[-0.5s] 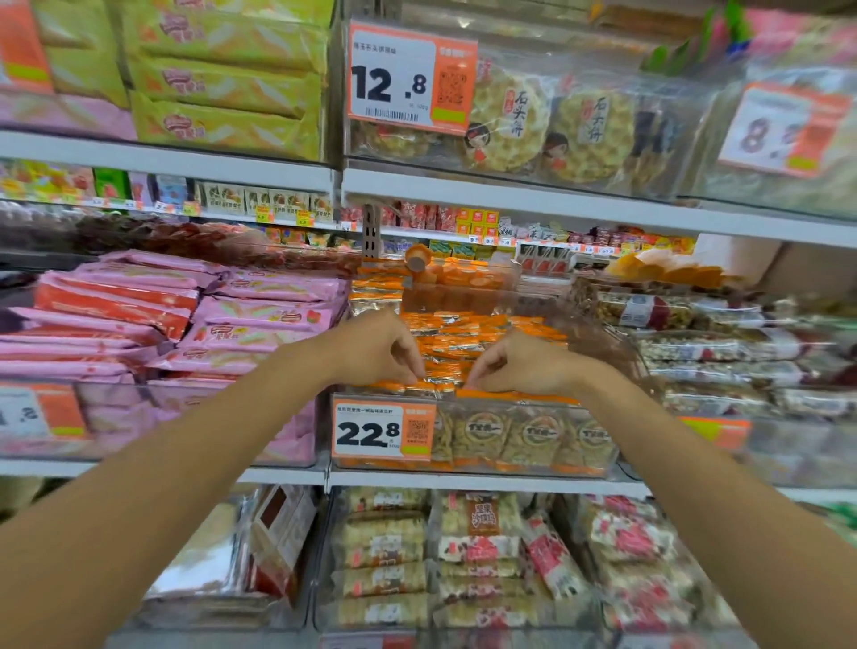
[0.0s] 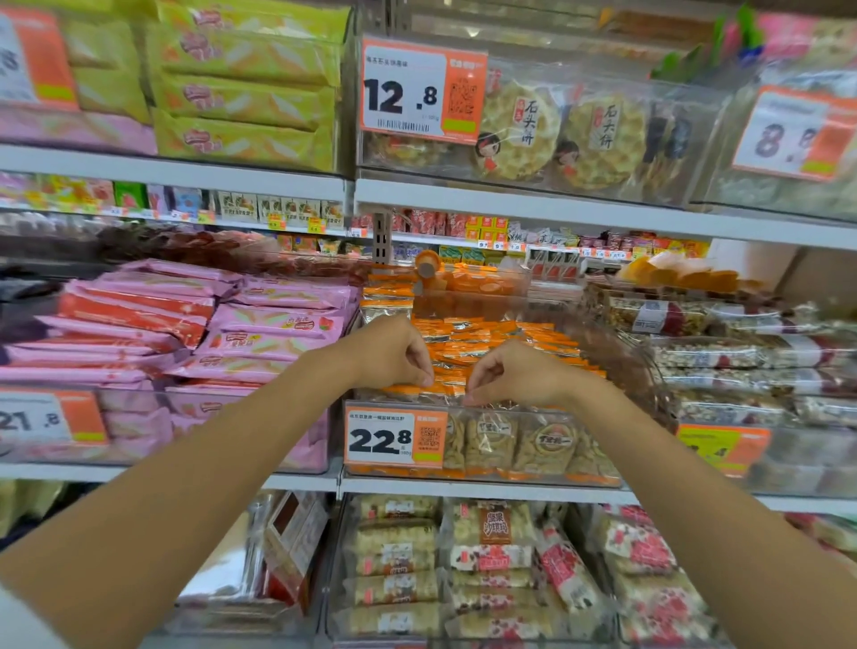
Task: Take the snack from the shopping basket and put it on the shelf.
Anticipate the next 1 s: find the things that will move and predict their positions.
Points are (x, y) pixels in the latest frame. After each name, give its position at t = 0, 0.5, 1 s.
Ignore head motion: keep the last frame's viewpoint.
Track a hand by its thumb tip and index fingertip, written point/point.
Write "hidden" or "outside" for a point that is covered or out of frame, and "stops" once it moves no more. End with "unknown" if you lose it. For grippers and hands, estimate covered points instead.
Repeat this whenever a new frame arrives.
left hand: (435, 381)/(434, 379) (417, 345)/(385, 355) (421, 387)/(434, 387)
right hand: (458, 401)/(466, 403) (477, 340)/(476, 358) (475, 367)/(470, 371)

